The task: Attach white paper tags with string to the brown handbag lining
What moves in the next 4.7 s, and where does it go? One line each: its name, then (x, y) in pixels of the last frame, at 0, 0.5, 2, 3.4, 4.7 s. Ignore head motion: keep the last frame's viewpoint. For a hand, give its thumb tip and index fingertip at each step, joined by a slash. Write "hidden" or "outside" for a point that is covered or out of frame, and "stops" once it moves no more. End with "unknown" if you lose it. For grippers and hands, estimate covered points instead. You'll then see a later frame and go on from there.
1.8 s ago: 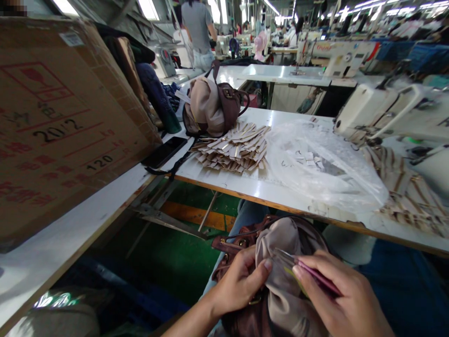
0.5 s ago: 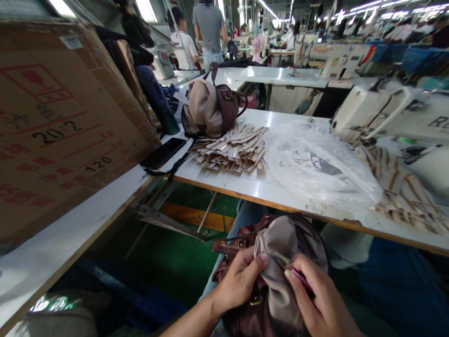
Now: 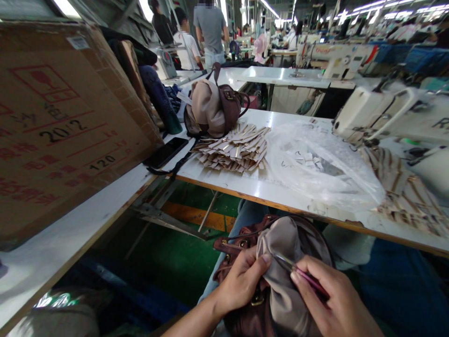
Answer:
purple thread snips: (302, 274) (297, 272) (301, 271) (295, 262) (308, 281)
left hand: (270, 254)/(267, 277) (272, 256)/(269, 277) (270, 253)/(266, 279) (278, 264)/(283, 276) (278, 267)/(289, 263)
right hand: (295, 276)/(298, 290) (295, 275)/(296, 287) (295, 273)/(301, 287) (283, 260)/(283, 266) (303, 283)/(306, 298)

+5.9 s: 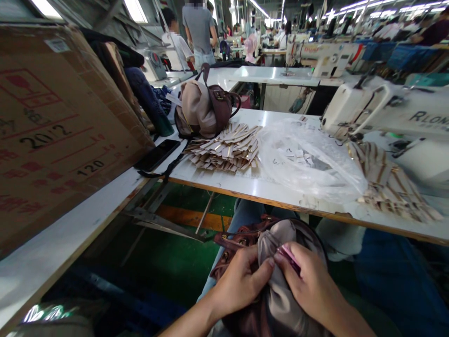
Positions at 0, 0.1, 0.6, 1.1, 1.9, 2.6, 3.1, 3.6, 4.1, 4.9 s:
purple thread snips: (288, 258) (285, 258) (292, 260) (304, 277) (298, 271) (293, 267) (291, 267) (292, 270) (288, 266) (291, 260)
left hand: (275, 261)/(281, 270) (274, 260)/(280, 273) (273, 263)/(282, 267) (274, 260)/(286, 258) (270, 255)/(272, 272) (269, 253)/(266, 273) (268, 253)/(265, 271) (268, 253)/(265, 272) (265, 253)/(264, 265) (272, 256)/(272, 266)
right hand: (279, 255)/(282, 265) (280, 259)/(283, 267) (283, 259)/(287, 269) (300, 282)/(302, 294) (293, 275)/(298, 290) (289, 270)/(294, 283) (292, 275)/(290, 282) (295, 278)/(291, 284) (287, 270)/(285, 279) (284, 259)/(287, 272)

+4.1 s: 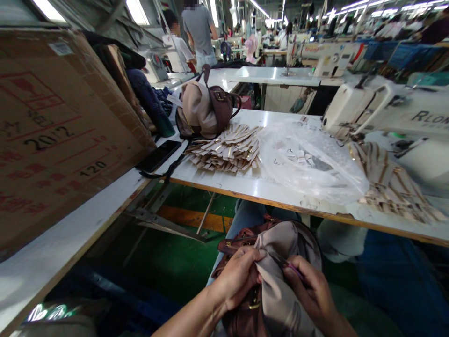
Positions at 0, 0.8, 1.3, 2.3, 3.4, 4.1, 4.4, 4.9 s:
purple thread snips: (289, 267) (292, 262) (295, 255) (305, 270) (296, 269) (296, 268) (296, 266) (304, 273)
left hand: (266, 254)/(264, 266) (272, 257)/(273, 268) (279, 259)/(280, 272) (274, 259)/(279, 274) (274, 255)/(278, 273) (275, 253)/(276, 273) (277, 254)/(277, 271) (275, 257)/(284, 268)
right hand: (287, 271)/(285, 281) (285, 260)/(287, 273) (279, 257)/(287, 268) (306, 276)/(303, 280) (302, 278)/(295, 280) (300, 274)/(293, 275) (294, 267)/(291, 278) (306, 279)/(305, 287)

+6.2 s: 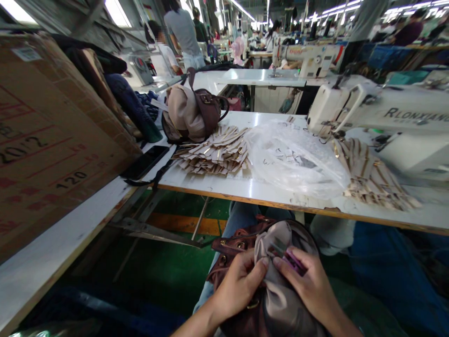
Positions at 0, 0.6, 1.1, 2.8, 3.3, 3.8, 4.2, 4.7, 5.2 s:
brown handbag with grey lining: (265, 278) (267, 283) (267, 281) (266, 284) (273, 274) (280, 264) (278, 284) (269, 288) (269, 288)
purple thread snips: (290, 259) (285, 260) (298, 263) (293, 252) outside (439, 193) (432, 197) stops
right hand: (278, 261)/(283, 269) (278, 261)/(280, 265) (293, 265)/(291, 268) (295, 256)/(288, 258) outside (443, 191)/(446, 190) (275, 272)/(275, 271) (276, 259)/(276, 263) (279, 269)/(277, 277)

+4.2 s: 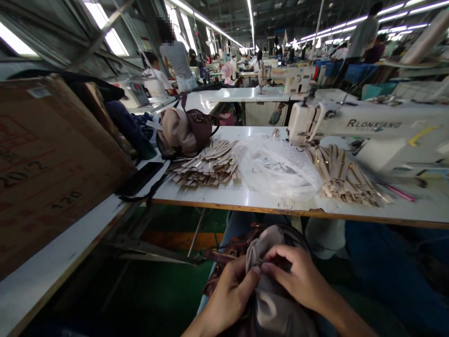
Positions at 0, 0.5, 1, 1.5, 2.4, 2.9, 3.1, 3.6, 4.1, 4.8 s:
brown handbag with grey lining: (263, 283) (255, 287) (255, 287) (259, 292) (253, 265) (252, 266) (253, 266) (255, 267) (255, 269) (267, 254)
left hand: (263, 267)/(268, 277) (253, 265)/(256, 281) (257, 268)/(268, 267) (265, 282)/(262, 265) (259, 242)/(267, 241) (261, 242)/(263, 245) (260, 242)/(263, 247) (265, 247)/(267, 247) (261, 250)/(266, 253) (267, 252)/(273, 252)
right hand: (261, 271)/(261, 271) (262, 259)/(262, 264) (264, 269)/(263, 277) (268, 288)/(273, 286) (274, 244)/(280, 237) (277, 249)/(276, 252) (276, 248)/(277, 248) (280, 254)/(272, 252) (278, 253)/(274, 253) (347, 214)/(350, 212)

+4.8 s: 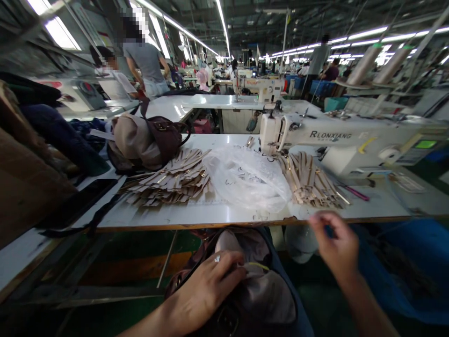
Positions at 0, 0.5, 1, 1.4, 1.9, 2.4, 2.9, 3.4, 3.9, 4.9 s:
brown handbag with grey lining: (239, 284) (242, 282) (228, 297) (227, 300) (226, 302) (228, 303) (229, 306) stops
purple thread snips: (355, 193) (356, 187) (308, 258) (265, 278) (262, 278) (264, 281) (269, 282) (268, 288) (274, 296) (281, 295)
left hand: (238, 281)/(246, 279) (242, 279)/(246, 280) (234, 291)/(243, 285) (232, 296)/(238, 293) (233, 295)/(235, 293) (242, 296)/(239, 292) (241, 297)/(249, 290) (245, 303)/(252, 300) (240, 305)/(244, 304) (240, 304)/(243, 305)
right hand: (315, 224)/(318, 221) (359, 187)/(363, 193) (304, 279)/(301, 270) (269, 282)/(268, 276) (263, 279)/(265, 283) (266, 273)/(268, 289) (255, 286)/(250, 288) (254, 290)/(256, 295) (277, 298)/(275, 298) (269, 294)/(271, 306)

